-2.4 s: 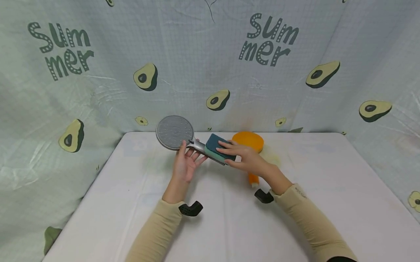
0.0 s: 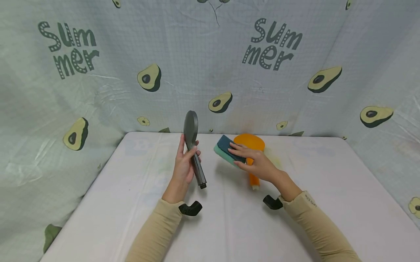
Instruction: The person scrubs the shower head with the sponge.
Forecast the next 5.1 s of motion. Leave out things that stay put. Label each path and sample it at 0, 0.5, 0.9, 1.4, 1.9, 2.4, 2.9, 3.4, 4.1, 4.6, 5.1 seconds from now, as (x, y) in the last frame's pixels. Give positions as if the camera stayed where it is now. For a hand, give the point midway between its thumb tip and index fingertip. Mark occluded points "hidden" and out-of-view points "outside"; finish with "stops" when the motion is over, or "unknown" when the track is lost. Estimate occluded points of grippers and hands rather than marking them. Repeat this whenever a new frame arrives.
blue and green sponge: (229, 150) (230, 150) (230, 150) (227, 153) (225, 155) (218, 151) (220, 152) (217, 149) (223, 152) (217, 148) (222, 152)
right hand: (229, 158) (230, 158) (230, 158) (227, 163) (224, 167) (216, 161) (218, 161) (216, 159) (222, 160) (217, 159) (223, 153)

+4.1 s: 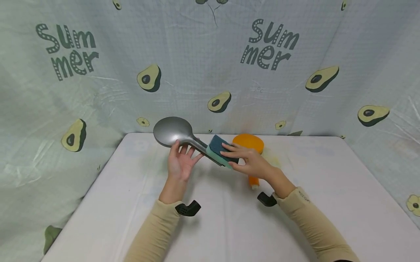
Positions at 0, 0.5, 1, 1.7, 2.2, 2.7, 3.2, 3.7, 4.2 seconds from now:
gray shower head: (188, 138) (194, 142) (196, 142) (196, 142) (190, 140) (192, 142) (193, 142) (187, 140) (187, 140)
left hand: (178, 138) (186, 142) (186, 141) (184, 141) (178, 139) (180, 140) (180, 141) (175, 140) (176, 140)
right hand: (222, 159) (216, 158) (222, 152) (224, 146) (226, 149) (222, 149) (225, 149) (227, 155) (219, 156)

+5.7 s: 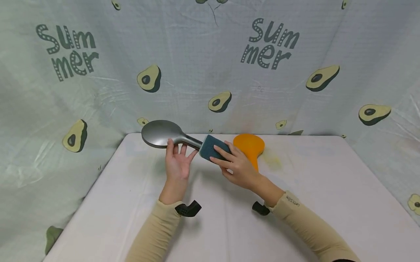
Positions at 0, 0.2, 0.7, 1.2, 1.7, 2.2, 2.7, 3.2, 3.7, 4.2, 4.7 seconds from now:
gray shower head: (178, 137) (183, 138) (178, 137) (184, 139) (177, 137) (176, 138) (183, 139) (181, 139) (177, 137) (191, 141) (184, 139)
blue and green sponge: (215, 149) (214, 149) (212, 149) (212, 149) (220, 151) (219, 153) (219, 153) (226, 153) (227, 151) (219, 151) (231, 151)
left hand: (169, 138) (174, 139) (168, 137) (173, 139) (167, 138) (165, 138) (171, 140) (170, 139) (167, 138) (179, 139) (174, 136)
right hand: (212, 163) (211, 162) (211, 162) (210, 161) (218, 165) (219, 167) (218, 166) (225, 164) (227, 159) (218, 160) (230, 160)

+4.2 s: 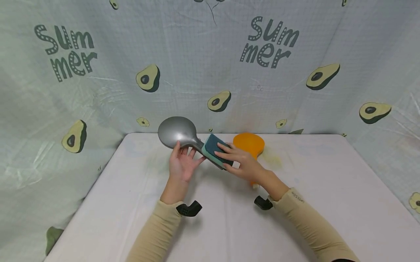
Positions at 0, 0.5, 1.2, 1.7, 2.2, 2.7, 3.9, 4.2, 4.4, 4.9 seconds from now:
gray shower head: (191, 140) (186, 138) (191, 142) (183, 145) (173, 148) (168, 148) (157, 157) (159, 159) (159, 159) (163, 156)
blue and green sponge: (219, 151) (231, 150) (245, 144) (252, 142) (260, 140) (269, 139) (283, 140) (284, 139) (285, 139) (288, 138)
left hand: (179, 139) (173, 136) (180, 143) (173, 146) (166, 149) (157, 151) (144, 157) (146, 158) (144, 158) (133, 153)
right hand: (217, 160) (230, 160) (241, 154) (248, 150) (256, 147) (263, 144) (276, 143) (277, 143) (278, 142) (280, 141)

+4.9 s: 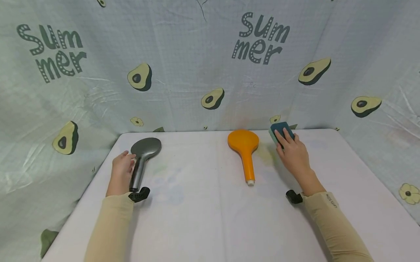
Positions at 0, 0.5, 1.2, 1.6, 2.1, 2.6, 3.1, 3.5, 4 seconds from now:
blue and green sponge: (282, 134) (285, 134) (285, 135) (283, 135) (282, 135) (280, 135) (278, 135) (273, 136) (260, 140)
orange shower head: (245, 151) (245, 151) (245, 151) (245, 151) (245, 151) (243, 151) (238, 152) (234, 151) (230, 152)
left hand: (127, 153) (146, 139) (214, 148) (228, 154) (238, 156) (239, 156) (238, 160) (231, 162) (226, 164)
right hand: (274, 138) (277, 137) (278, 137) (277, 137) (277, 136) (275, 137) (273, 137) (268, 139) (256, 143)

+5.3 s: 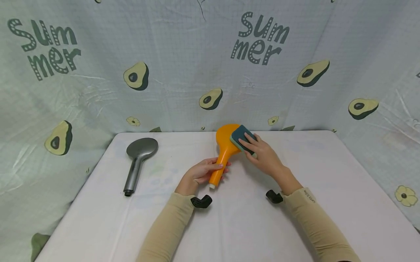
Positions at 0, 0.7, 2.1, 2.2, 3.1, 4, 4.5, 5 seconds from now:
left hand: (223, 163) (223, 163) (221, 157) (221, 157) (221, 157) (221, 156) stops

